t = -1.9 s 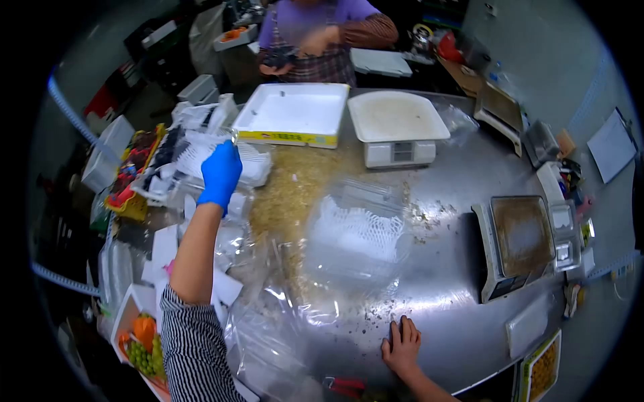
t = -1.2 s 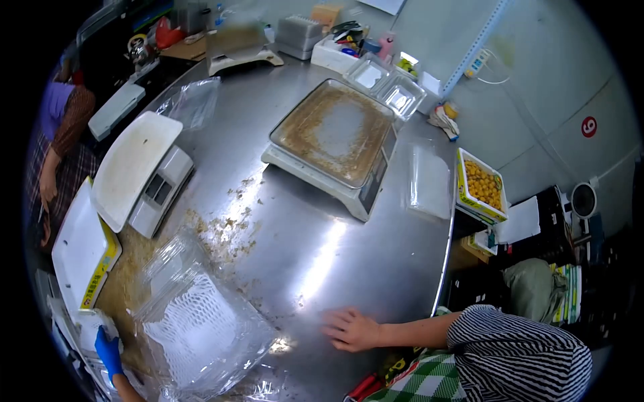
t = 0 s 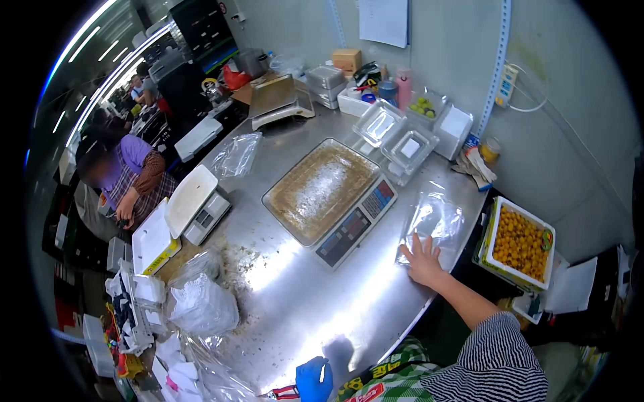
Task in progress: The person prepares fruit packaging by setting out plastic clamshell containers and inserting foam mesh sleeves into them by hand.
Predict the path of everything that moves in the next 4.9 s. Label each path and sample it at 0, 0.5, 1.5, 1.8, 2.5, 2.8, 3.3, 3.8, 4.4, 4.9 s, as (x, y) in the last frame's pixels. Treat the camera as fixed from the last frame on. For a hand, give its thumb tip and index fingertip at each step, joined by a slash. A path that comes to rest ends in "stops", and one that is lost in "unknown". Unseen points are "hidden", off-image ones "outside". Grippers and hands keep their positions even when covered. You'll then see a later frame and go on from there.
clear plastic clamshell container: (394, 136) (395, 136) (434, 140) (368, 241) (319, 328) (263, 356) (193, 372) (313, 312) (385, 128) (396, 154)
clear clamshell with grape label: hidden hidden hidden hidden (429, 239) (416, 241) (326, 313) (319, 320) (310, 329) (308, 334)
left hand: (327, 369)/(326, 362) (313, 368)/(312, 363) (330, 348)/(327, 341) (275, 327)/(300, 293) (278, 372)/(271, 354) outside/(242, 391) outside (275, 362)/(263, 341) (342, 363)/(314, 344) (322, 366)/(319, 357)
right hand: (413, 272)/(404, 248) (412, 162)/(425, 162) (445, 184)/(435, 184) (415, 236)/(407, 225) (380, 269)/(362, 276) (393, 271)/(376, 284) (365, 301)/(367, 296) (369, 272)/(351, 261) (418, 160)/(414, 158) (416, 168)/(417, 170)

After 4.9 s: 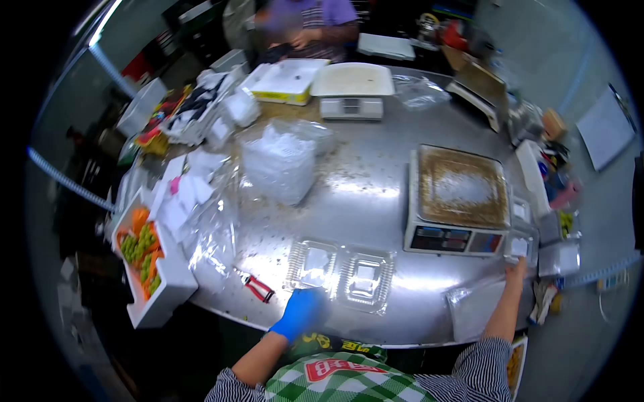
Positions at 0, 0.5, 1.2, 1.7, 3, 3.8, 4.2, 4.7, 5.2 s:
clear clamshell with grape label: (340, 273) (339, 271) (353, 250) (371, 242) stops
white foam mesh sleeve: hidden hidden hidden hidden hidden (234, 287) (269, 304) (277, 311) (283, 315)
left hand: (319, 306)/(325, 298) (319, 303)/(320, 301) (241, 285)/(238, 274) (191, 271)/(188, 265) (171, 205)/(160, 192) (227, 295)/(235, 297) (260, 316)/(261, 299) (264, 300)/(274, 291) (250, 316)/(265, 315)
right hand: (519, 253)/(517, 255) (341, 312)/(338, 299) (345, 291)/(348, 288) (244, 293)/(242, 285) (265, 308)/(266, 304) (231, 305)/(251, 289) (280, 297)/(277, 290) (293, 314)/(299, 298) (317, 306)/(325, 299)

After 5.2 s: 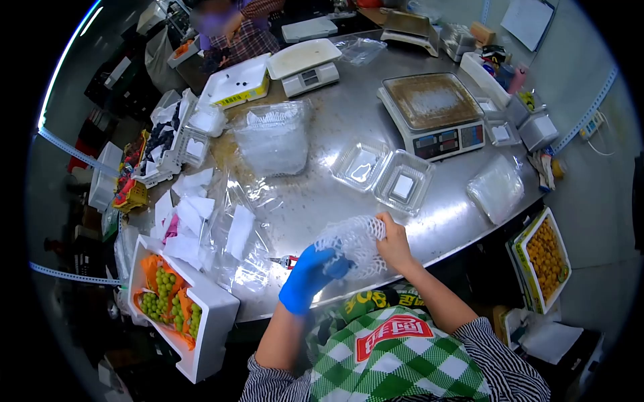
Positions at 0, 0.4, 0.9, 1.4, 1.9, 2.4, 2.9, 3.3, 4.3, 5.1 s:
clear clamshell with grape label: (383, 174) (383, 174) (383, 174) (383, 174) (383, 174) (383, 174) (383, 174) (383, 174) (387, 176) (396, 120)
white foam mesh sleeve: (352, 247) (338, 291) (360, 279) (387, 203) (403, 193) (393, 182) (418, 181) (413, 178) (397, 189) (432, 118)
left hand: (328, 250)/(341, 244) (357, 278)/(363, 266) (362, 250)/(365, 261) (345, 190)/(348, 180) (369, 186)/(366, 177) (390, 187)/(379, 179) (396, 192)/(394, 185) (409, 186)/(395, 179) (393, 223)/(393, 213) (375, 234)/(368, 224)
right hand: (373, 232)/(377, 221) (349, 288)/(332, 243) (361, 266)/(363, 266) (422, 192)/(420, 181) (430, 191)/(425, 186) (409, 200)/(401, 184) (448, 158)/(424, 169) (433, 171)/(426, 171) (407, 211)/(411, 209) (462, 115)/(444, 108)

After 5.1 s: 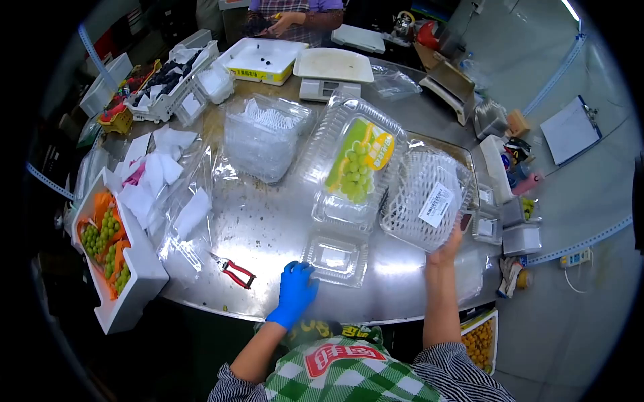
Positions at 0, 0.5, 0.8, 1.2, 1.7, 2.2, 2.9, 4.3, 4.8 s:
clear clamshell with grape label: (390, 181) (366, 75) (262, 127) (257, 125) (267, 126) stops
clear plastic clamshell container: (337, 246) (337, 246) (337, 246) (337, 246) (337, 246) (339, 231) (341, 240) (288, 216) (277, 264)
white foam mesh sleeve: (427, 199) (361, 86) (250, 127) (246, 134) (252, 139) (263, 128) stops
left hand: (317, 282)/(314, 269) (281, 286)/(280, 273) (244, 287)/(243, 278) (232, 283)/(231, 276) (247, 290)/(246, 282) (261, 296)/(260, 286) (309, 277)/(299, 253) (268, 300)/(270, 289) (183, 231)/(180, 226)
right hand: (458, 213)/(444, 197) (341, 97)/(341, 97) (234, 135)/(246, 134) (229, 138)/(245, 140) (252, 149)/(245, 136) (310, 268)/(315, 259) (326, 297)/(329, 293) (271, 266)/(273, 264) (297, 268)/(300, 247)

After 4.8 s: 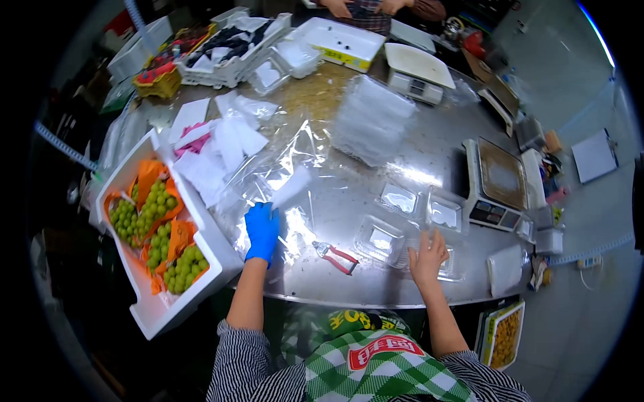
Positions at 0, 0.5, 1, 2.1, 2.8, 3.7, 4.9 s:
clear plastic clamshell container: (389, 221) (389, 221) (389, 221) (389, 221) (389, 221) (389, 221) (401, 252)
clear plastic clamshell container: (443, 236) (452, 243) (453, 248) stops
white foam mesh sleeve: (289, 189) (323, 214) (407, 217) (409, 259) (402, 257) (369, 306) (480, 252)
left hand: (276, 211)/(271, 206) (314, 232)/(309, 225) (413, 255)/(408, 235) (393, 262)/(391, 248) (381, 270)/(388, 261) (374, 300)/(367, 289) (392, 285)/(375, 280)
right hand: (413, 252)/(422, 232) (432, 269)/(451, 255) (423, 271)/(427, 222) (424, 261)/(426, 251) (417, 233)/(418, 228) (380, 304)/(373, 282) (481, 266)/(488, 256)

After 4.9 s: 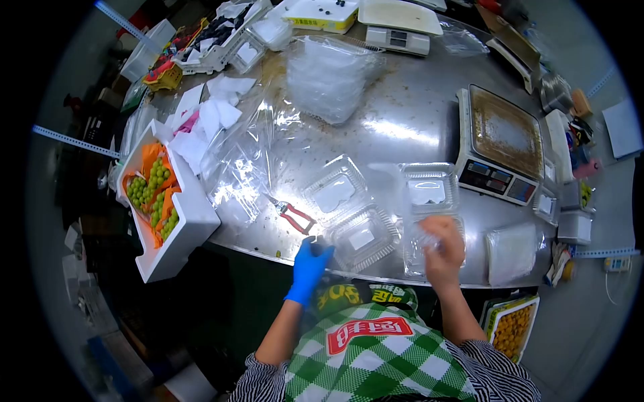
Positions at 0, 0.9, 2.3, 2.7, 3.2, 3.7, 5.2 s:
clear plastic clamshell container: (349, 214) (337, 207) (337, 207) (337, 207) (338, 205) (340, 196) (328, 180)
white foam mesh sleeve: (418, 221) (338, 228) (346, 237) (345, 234) (346, 233) (348, 220) (334, 206)
left hand: (332, 249)/(318, 241) (323, 242)/(315, 234) (326, 222)/(322, 216) (328, 224)/(317, 216) (331, 234)/(328, 224) (329, 217)/(323, 192) (318, 202)/(318, 198)
right hand: (417, 241)/(423, 228) (353, 240)/(348, 232) (366, 217)/(367, 212) (365, 213)/(370, 204) (361, 237)/(363, 224) (355, 208)/(367, 194) (347, 206)/(340, 190)

